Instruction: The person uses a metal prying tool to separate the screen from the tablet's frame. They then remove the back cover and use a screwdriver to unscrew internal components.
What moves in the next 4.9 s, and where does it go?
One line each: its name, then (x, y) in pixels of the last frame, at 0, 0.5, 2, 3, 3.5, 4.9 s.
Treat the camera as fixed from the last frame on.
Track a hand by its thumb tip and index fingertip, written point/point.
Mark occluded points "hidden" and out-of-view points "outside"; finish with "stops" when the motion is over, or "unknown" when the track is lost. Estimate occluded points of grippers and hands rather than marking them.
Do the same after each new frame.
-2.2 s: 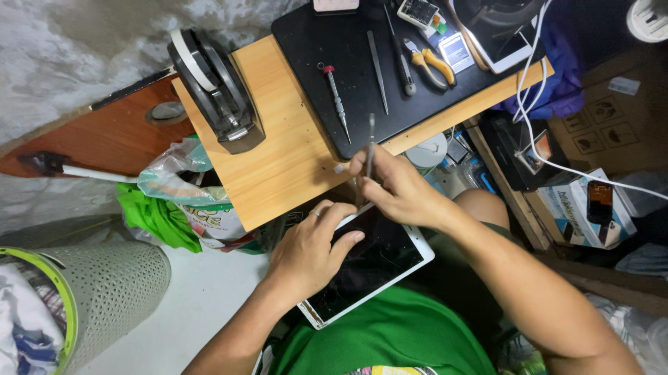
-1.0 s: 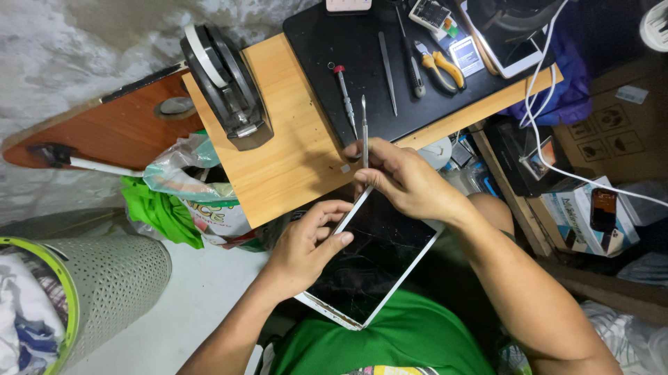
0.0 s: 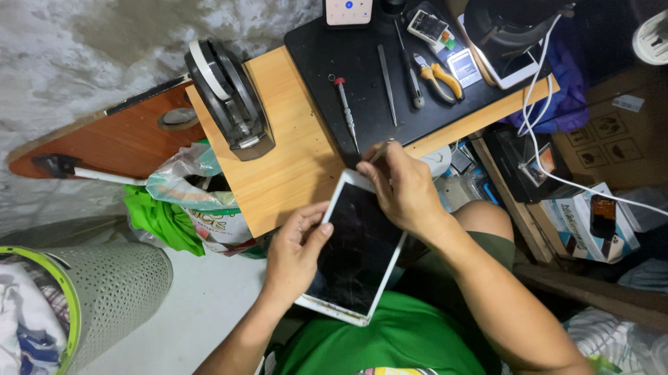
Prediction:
white tablet with cracked screen: (353, 248) (362, 224) (356, 235) (348, 271) (348, 277) (347, 277)
metal prying tool: (377, 154) (406, 119) (407, 130) (358, 151) (367, 161) (382, 161)
left hand: (328, 226)/(329, 204) (336, 204)/(338, 185) (329, 217)/(329, 198) (344, 200)/(336, 198) (335, 209)/(330, 209) (335, 207)/(330, 209)
right hand: (364, 167)/(373, 158) (380, 134)/(386, 133) (387, 147)/(387, 139) (346, 179)/(342, 170) (354, 182)/(348, 173) (367, 183)/(362, 173)

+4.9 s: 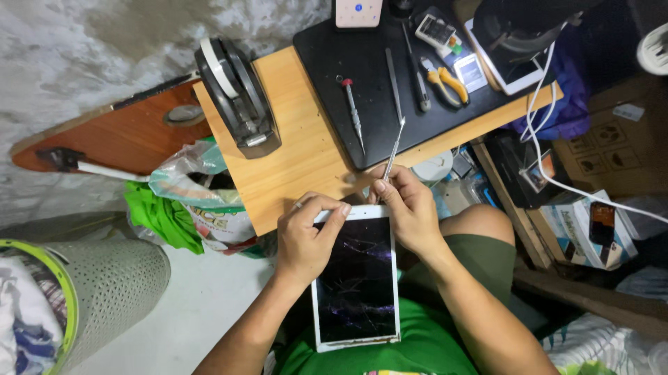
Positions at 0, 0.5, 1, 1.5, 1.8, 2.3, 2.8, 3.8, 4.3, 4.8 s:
white tablet with cracked screen: (355, 277) (354, 275) (358, 275) (353, 277) (346, 277) (343, 278) (346, 255) (360, 273) stops
metal prying tool: (391, 161) (405, 169) (396, 155) (374, 152) (392, 164) (387, 175) (386, 143) (334, 186) (338, 199) (357, 177)
left hand: (344, 206)/(340, 208) (341, 206)/(335, 207) (366, 212)/(363, 204) (359, 209)/(356, 202) (356, 209)/(352, 202) (348, 211)/(346, 204) (333, 187)/(327, 185) (318, 228)/(315, 218) (318, 223)/(316, 212) (319, 227)/(318, 217)
right hand: (376, 183)/(371, 173) (386, 188)/(387, 178) (384, 181)/(383, 167) (367, 173)/(365, 161) (378, 180)/(377, 170) (371, 192)/(379, 190) (359, 167)/(363, 164) (326, 217)/(331, 203) (327, 214)/(333, 205) (337, 218)/(341, 208)

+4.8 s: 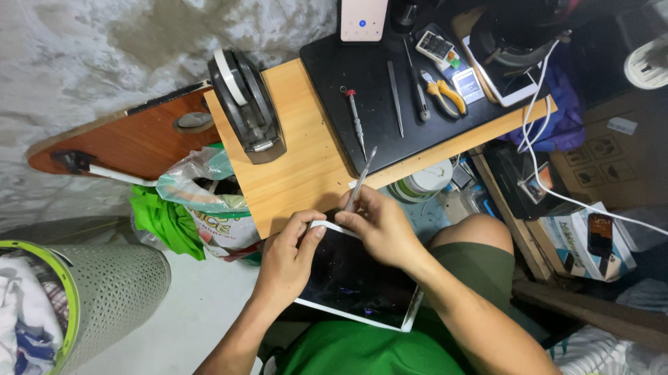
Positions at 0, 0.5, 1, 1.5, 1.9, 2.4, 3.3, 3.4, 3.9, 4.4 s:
white tablet with cracked screen: (360, 276) (356, 272) (353, 271) (351, 273) (351, 289) (350, 298) (348, 299) (352, 297) (345, 287) (350, 292)
metal prying tool: (359, 182) (357, 185) (368, 196) (374, 198) (370, 204) (367, 221) (385, 219) (385, 219) (390, 226) (343, 196)
left hand: (321, 230)/(320, 221) (317, 224)/(317, 214) (316, 217)/(315, 209) (314, 225)/(313, 217) (346, 252)/(338, 242) (334, 263)/(327, 256) (333, 263)/(327, 257) (334, 264)/(327, 258) (321, 250)/(314, 248) (330, 265)/(308, 261)
right hand: (339, 221)/(342, 211) (343, 220)/(346, 211) (349, 212)/(354, 202) (358, 231)/(363, 222) (354, 238)/(354, 229) (355, 253)/(356, 242) (372, 253)/(371, 244) (373, 255)/(372, 247) (379, 235)/(379, 226) (348, 228)/(341, 220)

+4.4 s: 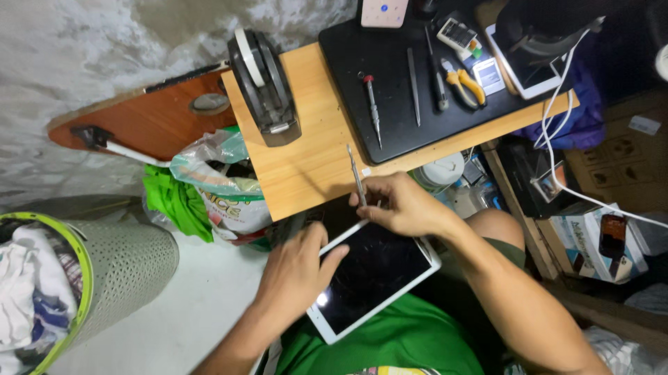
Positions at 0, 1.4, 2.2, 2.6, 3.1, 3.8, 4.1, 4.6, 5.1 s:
white tablet with cracked screen: (360, 277) (356, 279) (374, 257) (371, 263) (361, 269) stops
metal prying tool: (358, 182) (377, 169) (367, 138) (368, 146) (370, 179) (398, 176) (410, 159) (422, 167) (433, 174)
left hand: (341, 250)/(319, 244) (347, 265)/(359, 224) (354, 251)/(349, 212) (365, 228)/(354, 184) (354, 230)/(344, 190) (352, 228)/(341, 191) (350, 227)/(338, 192) (346, 229)/(332, 194) (344, 229)/(328, 195)
right hand: (361, 214)/(354, 206) (377, 199)/(367, 181) (365, 170)/(365, 169) (361, 180)/(364, 182) (367, 185)/(370, 180) (389, 193)/(389, 188) (393, 189)/(390, 187) (402, 198)/(404, 192) (408, 196)/(404, 193)

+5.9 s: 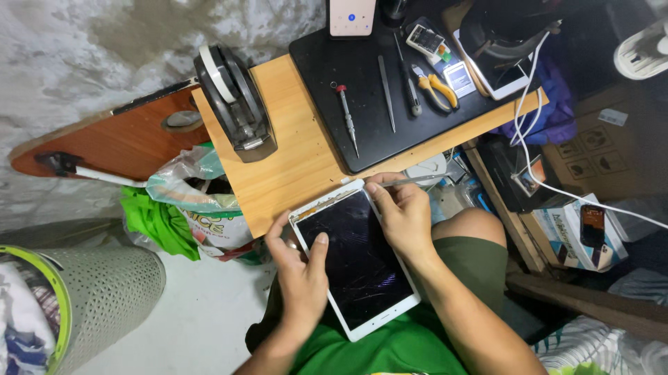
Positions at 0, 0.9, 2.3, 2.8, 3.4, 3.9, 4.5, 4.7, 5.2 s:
white tablet with cracked screen: (355, 259) (344, 272) (339, 270) (337, 270) (331, 271) (344, 284) (345, 297) (344, 299) (344, 307)
metal prying tool: (407, 181) (382, 204) hidden (399, 208) (399, 240) (381, 211) (380, 217) (367, 223) (377, 206)
left hand: (320, 237)/(288, 212) (338, 212)/(338, 196) (327, 212)/(326, 196) (321, 212)/(320, 195) (305, 211)/(301, 194) (331, 256)/(328, 243) (340, 264)/(344, 250) (337, 265)/(342, 254) (337, 266)/(340, 255)
right hand: (372, 187)/(369, 185) (357, 207)/(360, 206) (369, 222)/(369, 220) (372, 229)/(368, 233) (379, 243)/(380, 243) (367, 244)/(367, 242) (368, 242)/(371, 238) (364, 250)/(371, 245) (371, 240)/(369, 233)

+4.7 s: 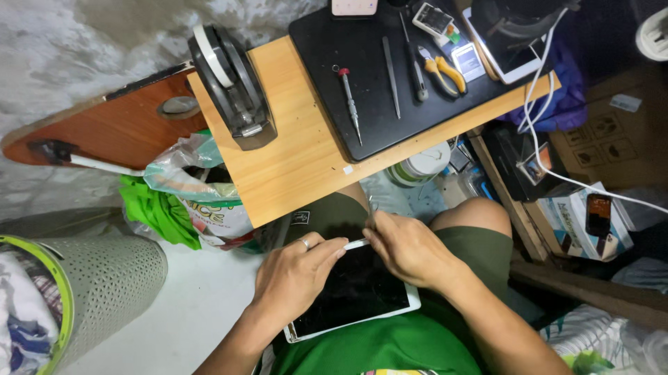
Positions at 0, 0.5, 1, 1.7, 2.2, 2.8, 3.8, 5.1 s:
white tablet with cracked screen: (348, 289) (348, 296) (351, 296) (353, 299) (350, 302) (351, 301) (348, 268) (340, 267)
metal prying tool: (372, 211) (382, 194) (379, 207) (395, 195) (400, 200) (420, 200) (351, 136) (383, 173)
left hand: (341, 254)/(345, 243) (340, 255)/(343, 244) (339, 258)/(339, 245) (339, 265)/(341, 252) (338, 265)/(340, 253) (336, 265)/(338, 253) (340, 223)/(336, 188) (316, 219)/(317, 188)
right hand: (368, 239)/(375, 233) (376, 228)/(374, 221) (375, 219)/(377, 225) (382, 212)/(377, 224) (391, 205)/(382, 221) (404, 212)/(393, 228) (338, 169)/(340, 171) (377, 176)/(371, 193)

